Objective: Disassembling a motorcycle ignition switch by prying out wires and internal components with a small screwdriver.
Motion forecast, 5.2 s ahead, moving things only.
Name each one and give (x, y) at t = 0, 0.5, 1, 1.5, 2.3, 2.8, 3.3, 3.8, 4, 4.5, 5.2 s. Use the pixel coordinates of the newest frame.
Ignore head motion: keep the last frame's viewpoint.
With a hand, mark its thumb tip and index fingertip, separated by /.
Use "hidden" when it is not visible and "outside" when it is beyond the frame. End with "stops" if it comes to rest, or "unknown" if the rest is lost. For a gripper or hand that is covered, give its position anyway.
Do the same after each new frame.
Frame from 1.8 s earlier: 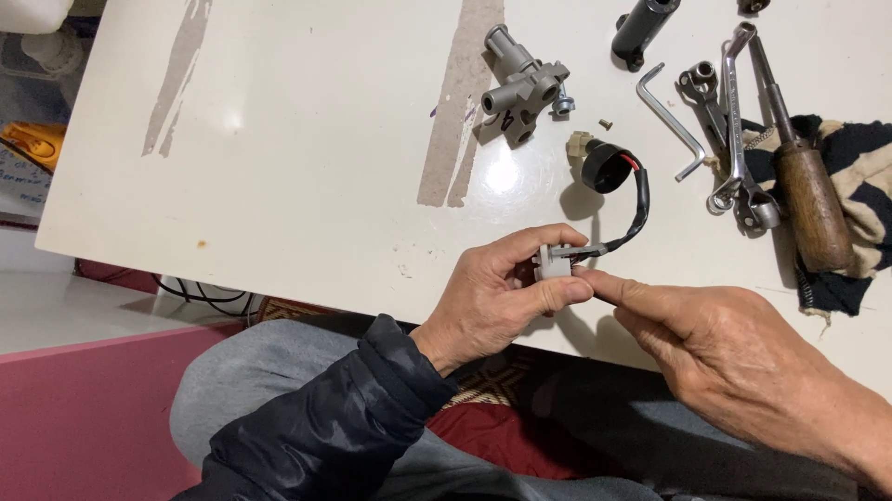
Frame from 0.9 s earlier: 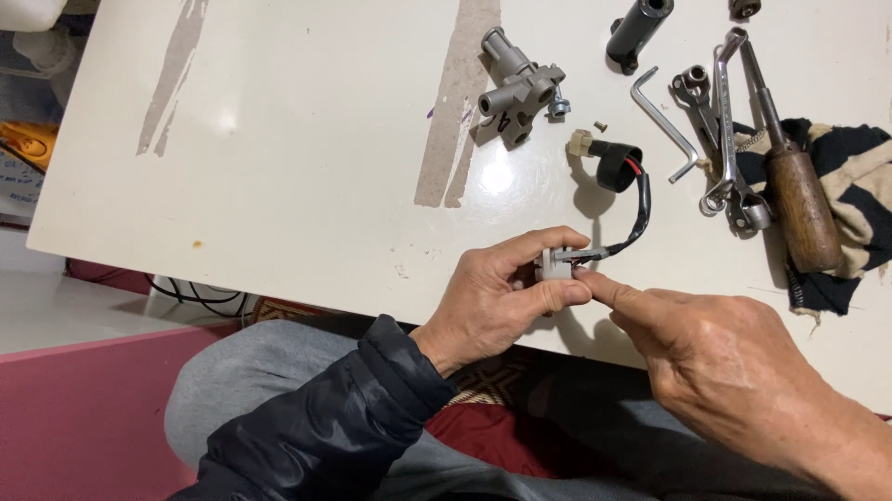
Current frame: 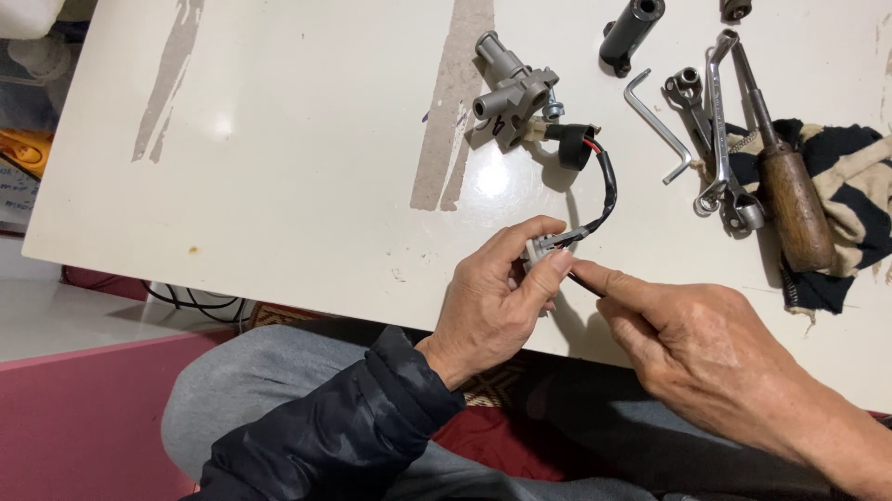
white ignition switch base with wire harness: (545, 246) (540, 241) (539, 245) (543, 249) (533, 234) (536, 231) (534, 228) (524, 224) stops
small orange-handled screwdriver: (585, 285) (582, 278) (579, 290) (572, 295) (566, 269) (573, 274) (574, 271) (564, 255) (565, 256) (566, 256) (568, 249)
left hand: (562, 262)/(564, 230) (544, 259)/(562, 224) (536, 256)/(567, 230) (548, 258)/(575, 245) (552, 241)/(556, 219) (551, 240)/(567, 217) (553, 238)/(563, 211) (541, 227)/(544, 202) (545, 227)/(543, 202) stops
right hand: (623, 324)/(577, 272) (623, 321)/(572, 264) (632, 328)/(570, 275) (625, 328)/(569, 281) (612, 305)/(562, 243) (619, 308)/(565, 251) (624, 311)/(568, 236) (601, 288)/(551, 233) (600, 285)/(555, 230) (585, 278)/(555, 237) (613, 291)/(559, 227)

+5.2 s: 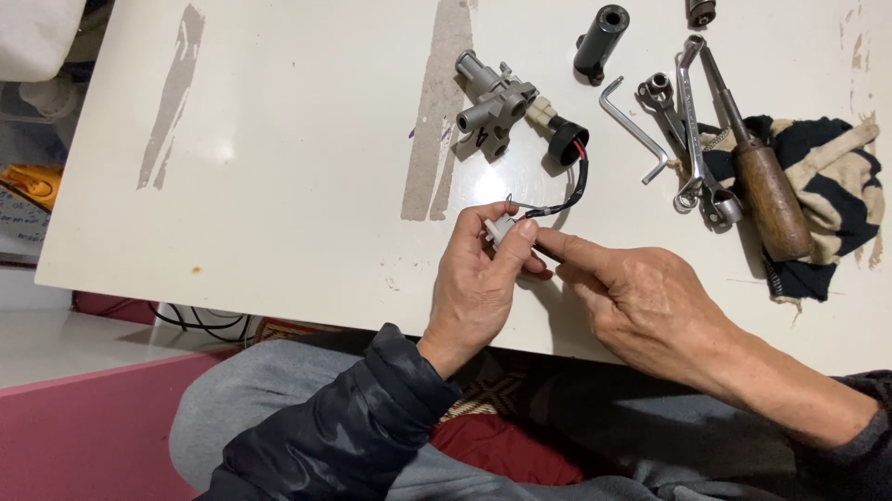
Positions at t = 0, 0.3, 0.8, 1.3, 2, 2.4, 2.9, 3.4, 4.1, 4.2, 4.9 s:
white ignition switch base with wire harness: (502, 228) (502, 224) (507, 238) (500, 249) (511, 259) (530, 260) (513, 254) (537, 256) (549, 255) (549, 255) (544, 271)
small orange-handled screwdriver: (548, 253) (547, 254) (552, 243) (546, 253) (541, 275) (544, 278) (545, 275) (605, 230) (623, 230) (623, 230) (612, 223)
left hand: (525, 230)/(518, 211) (527, 231)/(530, 204) (491, 210)/(517, 219) (490, 219)/(518, 215) (509, 233)/(537, 226) (521, 240)/(541, 235) (501, 223)/(544, 219) (525, 257)/(547, 220) (541, 274)/(553, 219) (538, 273)/(554, 217) (534, 269)/(551, 247)
right hand: (593, 291)/(538, 232) (587, 284)/(532, 233) (577, 270)/(536, 230) (586, 286)/(539, 244) (591, 292)/(558, 278) (594, 291)/(559, 285) (582, 297)/(559, 289) (564, 252)/(558, 257) (572, 233)/(577, 250) (569, 234)/(574, 252) (560, 251)/(558, 268)

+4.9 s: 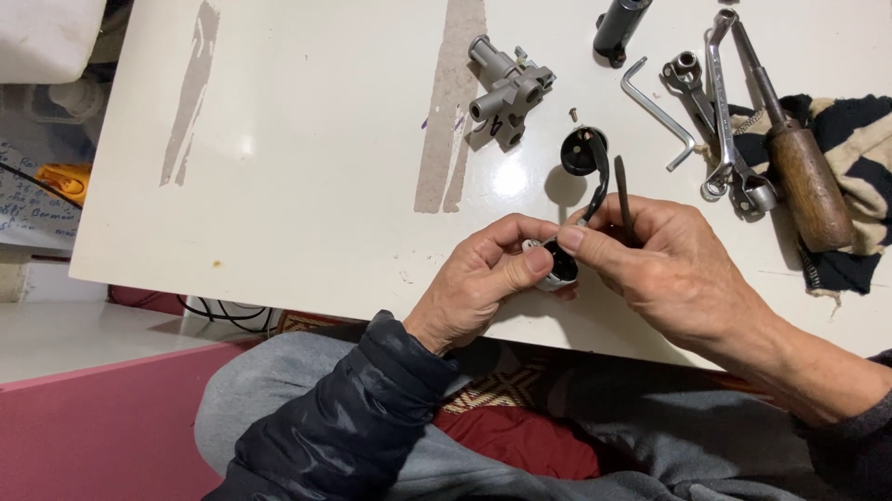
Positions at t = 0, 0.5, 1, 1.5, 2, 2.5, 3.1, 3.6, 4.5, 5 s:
white ignition switch base with wire harness: (555, 263) (542, 266) (533, 263) (534, 256) (532, 253) (524, 245) (531, 243) (546, 258) (552, 278) (555, 267)
small orange-handled screwdriver: (626, 213) (619, 211) (573, 273) (573, 278) (570, 276) (572, 273) (582, 259) (589, 273) (586, 295) (593, 280)
left hand: (545, 260)/(563, 238) (530, 249)/(550, 235) (522, 241)/(538, 231) (532, 249)/(536, 231) (537, 251)/(535, 233) (540, 252)/(531, 235) (549, 266)/(551, 215) (553, 283)/(569, 227) (555, 305)/(577, 259) (557, 292)/(577, 243)
right hand: (572, 242)/(570, 259) (585, 234)/(597, 249) (600, 307)/(557, 265) (607, 308)/(564, 268) (618, 305)/(572, 268) (608, 300)/(559, 264) (613, 289)/(578, 254) (619, 301)/(589, 278) (623, 315)/(581, 294) (630, 302)/(593, 277)

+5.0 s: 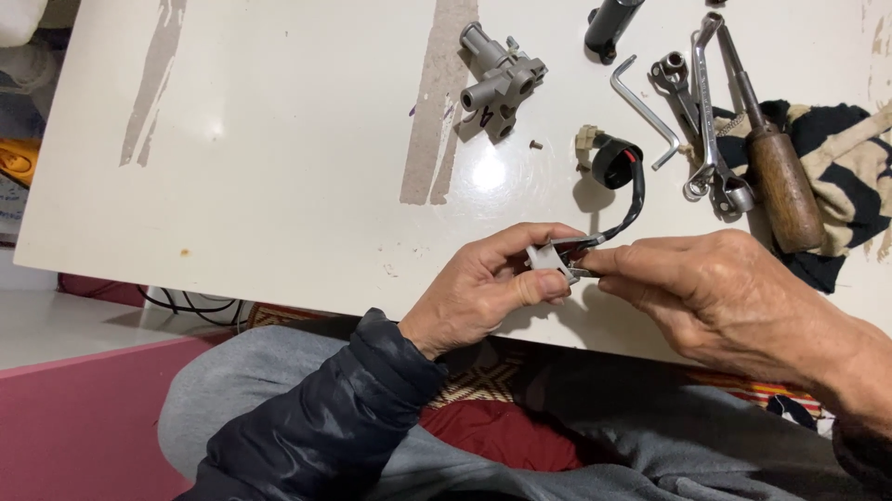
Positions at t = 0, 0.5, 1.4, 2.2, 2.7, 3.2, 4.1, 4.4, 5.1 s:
white ignition switch base with wire harness: (552, 260) (544, 251) (550, 253) (551, 248) (560, 261) (566, 266) (560, 250) (560, 246) (573, 278)
small orange-handled screwdriver: (588, 274) (590, 268) (591, 272) (595, 266) (592, 285) (595, 290) (590, 274) (590, 264) (598, 301)
left hand: (554, 286)/(575, 237) (552, 285)/(559, 220) (566, 281)/(573, 229) (552, 276)/(568, 222) (554, 285)/(578, 238) (565, 296)/(586, 248) (568, 274)/(575, 229) (563, 269)/(575, 226) (569, 304)/(594, 261)
right hand: (625, 297)/(588, 271) (617, 295)/(585, 259) (613, 297)/(579, 265) (619, 279)/(589, 272) (615, 293)/(588, 297) (625, 310)/(592, 305) (615, 297)/(592, 297) (613, 281)/(581, 262) (626, 311)/(591, 312)

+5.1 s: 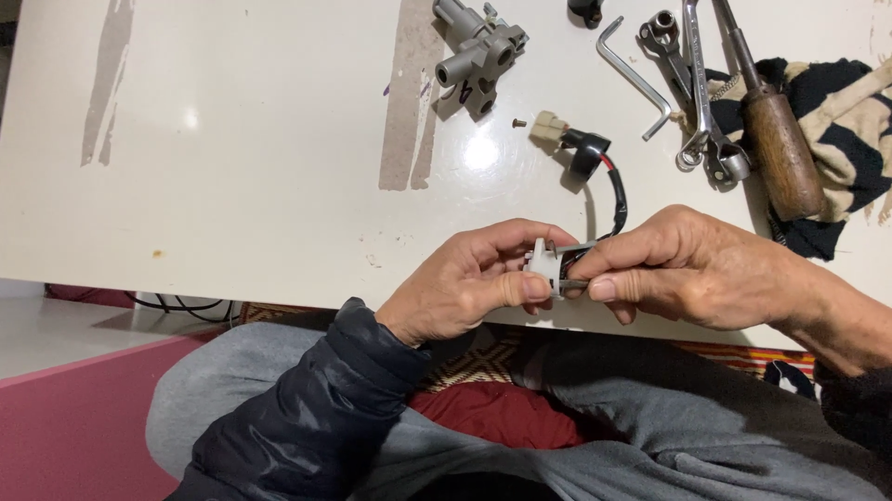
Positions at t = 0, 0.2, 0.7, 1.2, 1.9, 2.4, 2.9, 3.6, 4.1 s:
white ignition switch base with wire harness: (548, 263) (548, 262) (541, 245) (544, 254) (541, 246) (540, 244) (539, 238) (533, 238) (523, 227)
small orange-handled screwdriver: (576, 284) (573, 283) (579, 259) (578, 278) (573, 270) (577, 269) (580, 260) (574, 251) (562, 245)
left hand: (544, 289)/(568, 244) (542, 287)/(567, 241) (551, 273)/(562, 226) (543, 281)/(565, 235) (546, 270)/(561, 225) (548, 267)/(560, 226) (548, 261)/(556, 221) (552, 258)/(547, 221) (539, 239)/(536, 213)
right hand: (603, 292)/(570, 296) (599, 292)/(566, 299) (596, 277)/(570, 260) (598, 285)/(589, 305) (593, 285)/(570, 258) (603, 288)/(571, 272) (599, 281)/(569, 256) (599, 276)/(562, 247) (608, 275)/(559, 237)

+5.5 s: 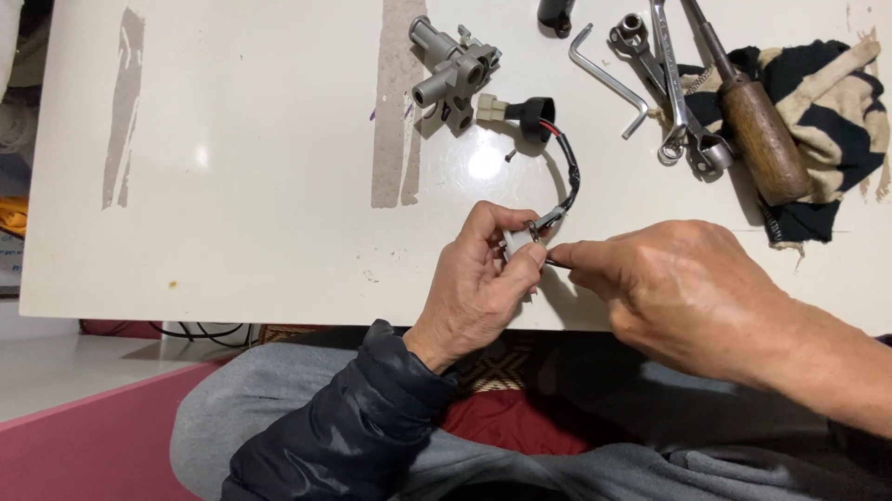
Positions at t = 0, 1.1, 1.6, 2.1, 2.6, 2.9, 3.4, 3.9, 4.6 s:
small orange-handled screwdriver: (556, 263) (554, 249) (554, 241) (560, 238) (555, 242) (558, 244) (552, 235) (616, 222) (634, 208)
left hand: (534, 252)/(536, 226) (542, 245)/(533, 219) (536, 256)/(531, 215) (492, 235)/(501, 200) (510, 250)/(514, 206) (532, 272)/(530, 219) (526, 254)/(523, 204) (504, 231)/(519, 194) (505, 232)/(533, 199)
right hand: (613, 282)/(559, 259) (618, 279)/(567, 233) (582, 262)/(557, 243) (587, 259)/(569, 253) (582, 263)/(575, 264) (585, 256)/(579, 260) (580, 256)/(569, 253) (558, 235)/(541, 220) (565, 225)/(544, 214)

